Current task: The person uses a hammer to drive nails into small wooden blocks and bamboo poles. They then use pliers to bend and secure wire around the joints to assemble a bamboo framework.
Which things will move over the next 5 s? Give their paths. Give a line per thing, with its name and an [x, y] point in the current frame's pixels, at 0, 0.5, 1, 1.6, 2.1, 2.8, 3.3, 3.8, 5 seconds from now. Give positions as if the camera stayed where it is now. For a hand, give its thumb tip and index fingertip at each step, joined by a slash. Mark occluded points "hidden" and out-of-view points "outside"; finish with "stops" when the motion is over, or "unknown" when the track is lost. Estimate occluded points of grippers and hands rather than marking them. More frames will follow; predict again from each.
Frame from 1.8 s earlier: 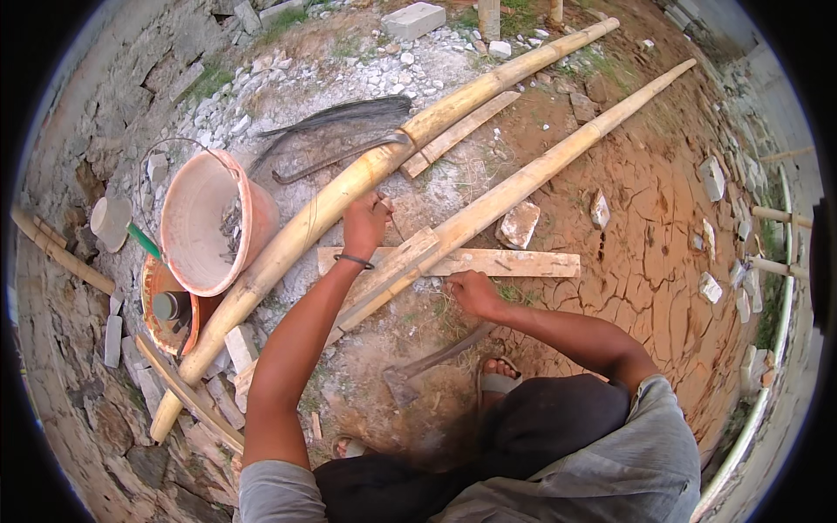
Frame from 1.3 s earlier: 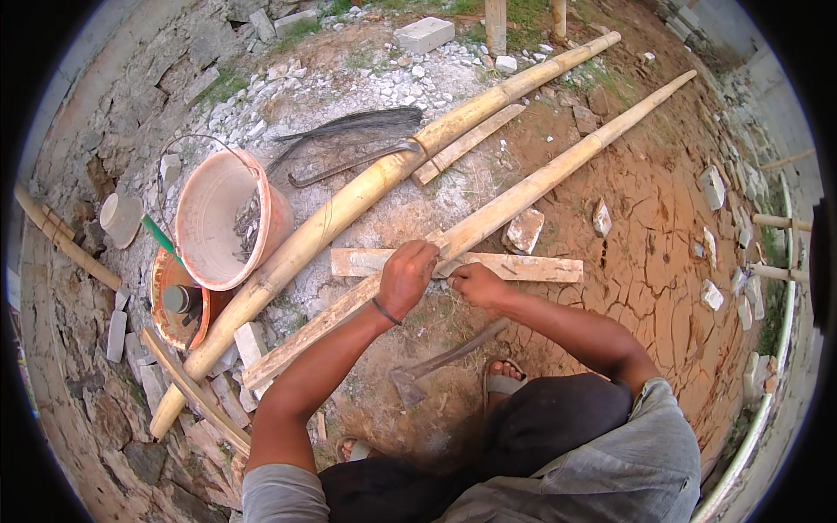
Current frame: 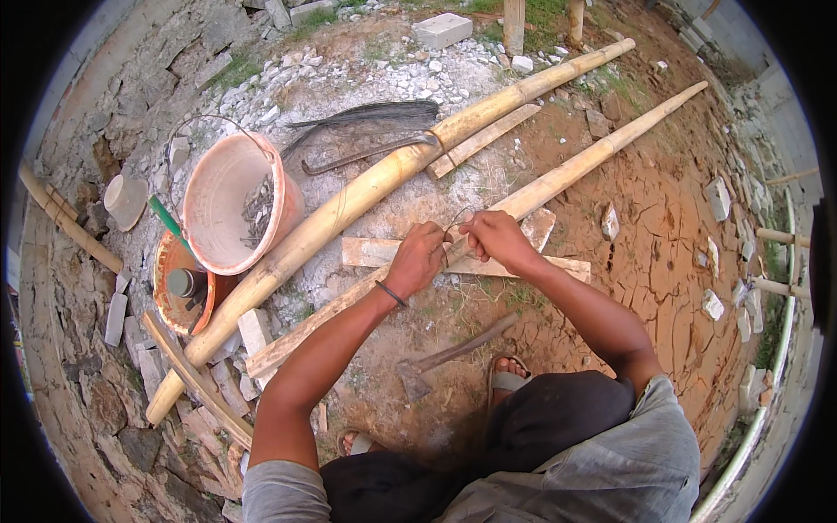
black-handled pliers with red bands: hidden hidden hidden hidden hidden [245, 242] [485, 244] [493, 233] [505, 257]
short loop of tie wire: [452, 233] [451, 240] [447, 262] [442, 248] [442, 248] [442, 248] [442, 248] [447, 247] [449, 243]
left hand: [445, 249]/[447, 241] [446, 243]/[447, 238] [458, 238]/[461, 231] [348, 342]/[340, 334] [209, 292]/[202, 292] [156, 303]/[173, 314] [383, 319]/[370, 308] [444, 266]/[432, 219] [433, 252]/[425, 242]
right hand: [461, 227]/[462, 239] [455, 260]/[455, 255] [458, 272]/[454, 274] [477, 349]/[466, 333] [462, 359]/[456, 347] [361, 354]/[332, 282] [528, 260]/[514, 237] [522, 237]/[511, 200] [534, 269]/[531, 262]

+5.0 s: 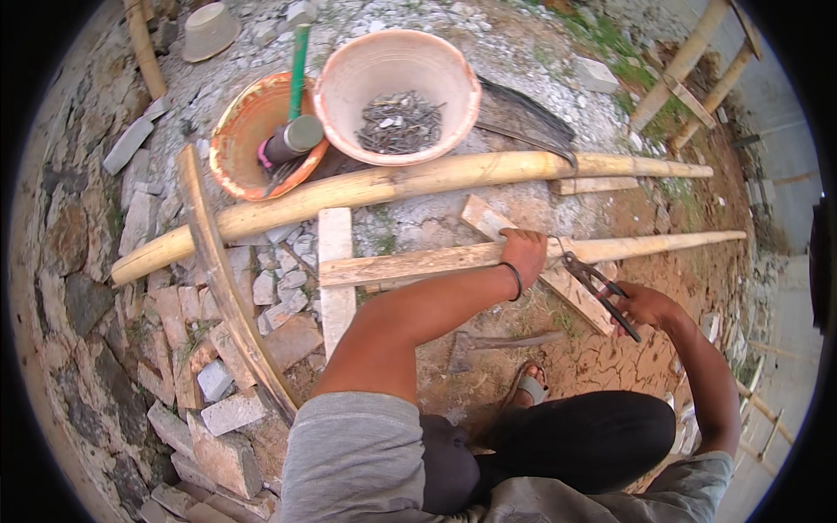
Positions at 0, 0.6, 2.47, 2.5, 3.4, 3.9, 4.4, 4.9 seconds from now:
black-handled pliers with red bands: [595, 285] [592, 272] [602, 269] [600, 268] [591, 288] [596, 277] [600, 266] [601, 268]
left hand: [535, 250]/[533, 238] [538, 249]/[537, 239] [551, 267]/[547, 245] stops
right hand: [615, 305]/[609, 298] [625, 298]/[622, 273] [644, 281]/[642, 271] [643, 279]/[641, 270] [614, 301]/[601, 330] [625, 311]/[627, 280] [627, 287]/[634, 269] [636, 289]/[639, 280]

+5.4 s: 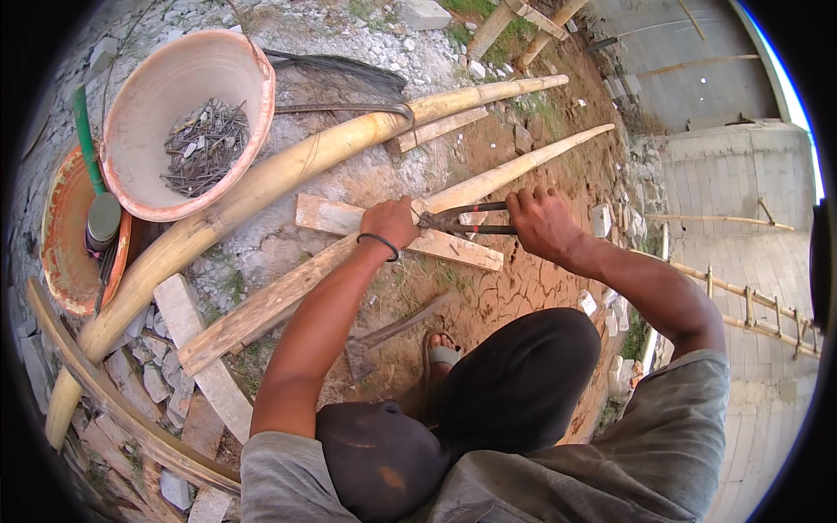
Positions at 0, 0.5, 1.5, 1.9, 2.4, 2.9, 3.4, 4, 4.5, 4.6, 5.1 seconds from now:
black-handled pliers with red bands: [471, 218] [474, 211] [477, 267] [479, 241] [474, 241] [461, 259] [425, 290] [391, 329] [376, 296] stops
left hand: [420, 232]/[403, 211] [408, 234]/[400, 214] [463, 268]/[484, 236] [487, 254]/[494, 228] [399, 249]/[381, 224] [392, 256]/[381, 219] [414, 281]/[399, 274] [359, 362]/[329, 339] [352, 367]/[342, 352] [357, 354]/[350, 337] [308, 225]/[300, 211]
right hand: [525, 220]/[523, 205] [521, 206]/[516, 193] [492, 262]/[482, 292] [510, 254]/[518, 243] [504, 277]/[510, 275] [489, 274]/[482, 297] [445, 305]/[430, 315] [418, 327]/[410, 318] [364, 207]/[367, 201] [348, 154]/[355, 150] [344, 97]/[351, 90]

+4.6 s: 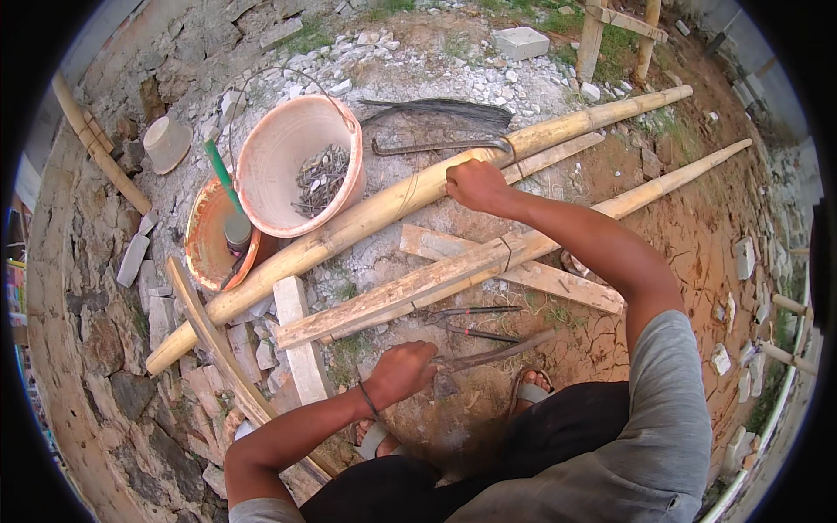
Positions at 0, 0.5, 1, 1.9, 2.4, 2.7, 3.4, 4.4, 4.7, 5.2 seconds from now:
long strand of tie wire: hidden hidden [513, 120] [543, 140] [489, 184] [441, 196] [415, 218] [426, 216] [407, 204] [376, 237]
left hand: [435, 370]/[433, 354] [402, 250]/[395, 238] [402, 219]/[395, 209] [408, 248]/[405, 250] [473, 271]/[480, 282] [435, 227]/[446, 234] [409, 293]/[423, 306] [394, 273]/[398, 288] [337, 232]/[339, 246] [255, 180]/[263, 184]
right hand: [447, 189]/[455, 185] [444, 137]/[450, 129] [533, 116]/[530, 121] [677, 142]/[673, 142] [760, 152]/[756, 149] [488, 186]/[495, 181] [404, 255]/[418, 264] [432, 225]/[443, 233] [452, 250]/[455, 250] [466, 274]/[473, 276]

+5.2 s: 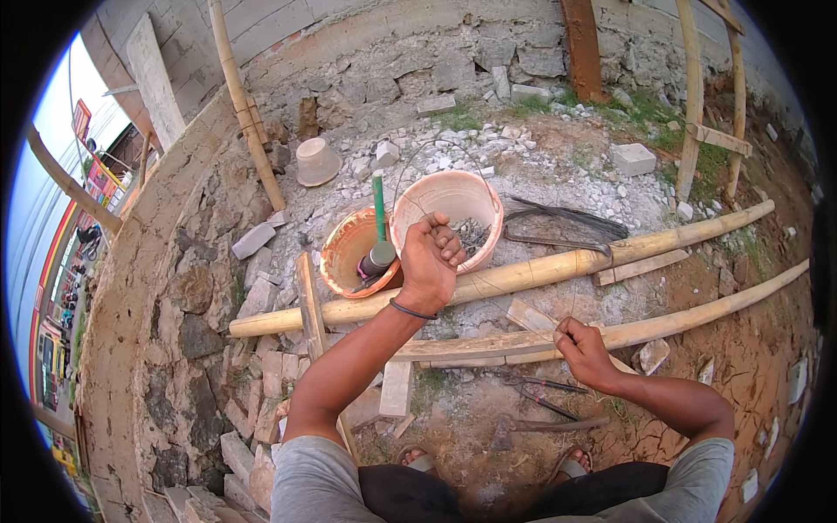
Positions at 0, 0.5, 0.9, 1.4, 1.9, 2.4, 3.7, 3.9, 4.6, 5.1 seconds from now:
long strand of tie wire: [504, 288] [502, 278] [510, 267] [534, 266] [533, 267] [529, 257] [512, 279] [521, 254] [521, 267] [521, 252]
left hand: [433, 218]/[439, 223] [423, 207]/[436, 208] [438, 209]/[443, 204] [530, 269]/[532, 274] [534, 272]/[531, 280] [514, 284]/[510, 295] [489, 256]/[493, 252] [504, 273]/[508, 268] [517, 279]/[528, 278] [512, 254]/[519, 256]
right hand: [557, 336]/[561, 341] [566, 333]/[569, 335] [565, 340]/[571, 324] [539, 272]/[537, 261] [541, 270]/[544, 273] [541, 234]/[540, 242] [521, 331]/[519, 324] [537, 259]/[532, 256] [529, 261]/[534, 266] [524, 260]/[520, 265]

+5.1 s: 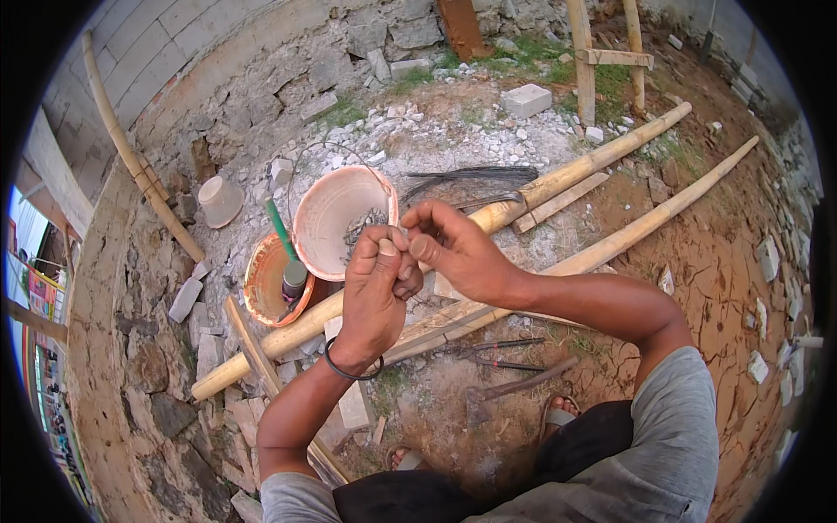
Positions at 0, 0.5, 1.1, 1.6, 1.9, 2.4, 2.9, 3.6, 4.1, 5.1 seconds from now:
long strand of tie wire: [402, 235] [363, 253] [348, 235] [360, 248] [367, 269] [362, 257] [399, 237] [326, 256] [337, 288] [409, 328]
left hand: [390, 241]/[398, 240] [248, 198]/[247, 196] [205, 222]/[206, 221] [196, 238]/[197, 237] [191, 242]/[194, 243] [191, 242]/[194, 243] [184, 249]/[186, 248] [202, 227]/[204, 229] [196, 296]/[202, 293] [394, 278]/[404, 289]
right hand: [408, 241]/[409, 248] [438, 280]/[437, 285] [470, 238]/[470, 240] [481, 230]/[486, 264] [492, 247]/[480, 265] [489, 242]/[488, 237] [576, 180]/[579, 180] [453, 258]/[449, 257] [505, 243]/[495, 242] [443, 357]/[442, 349]

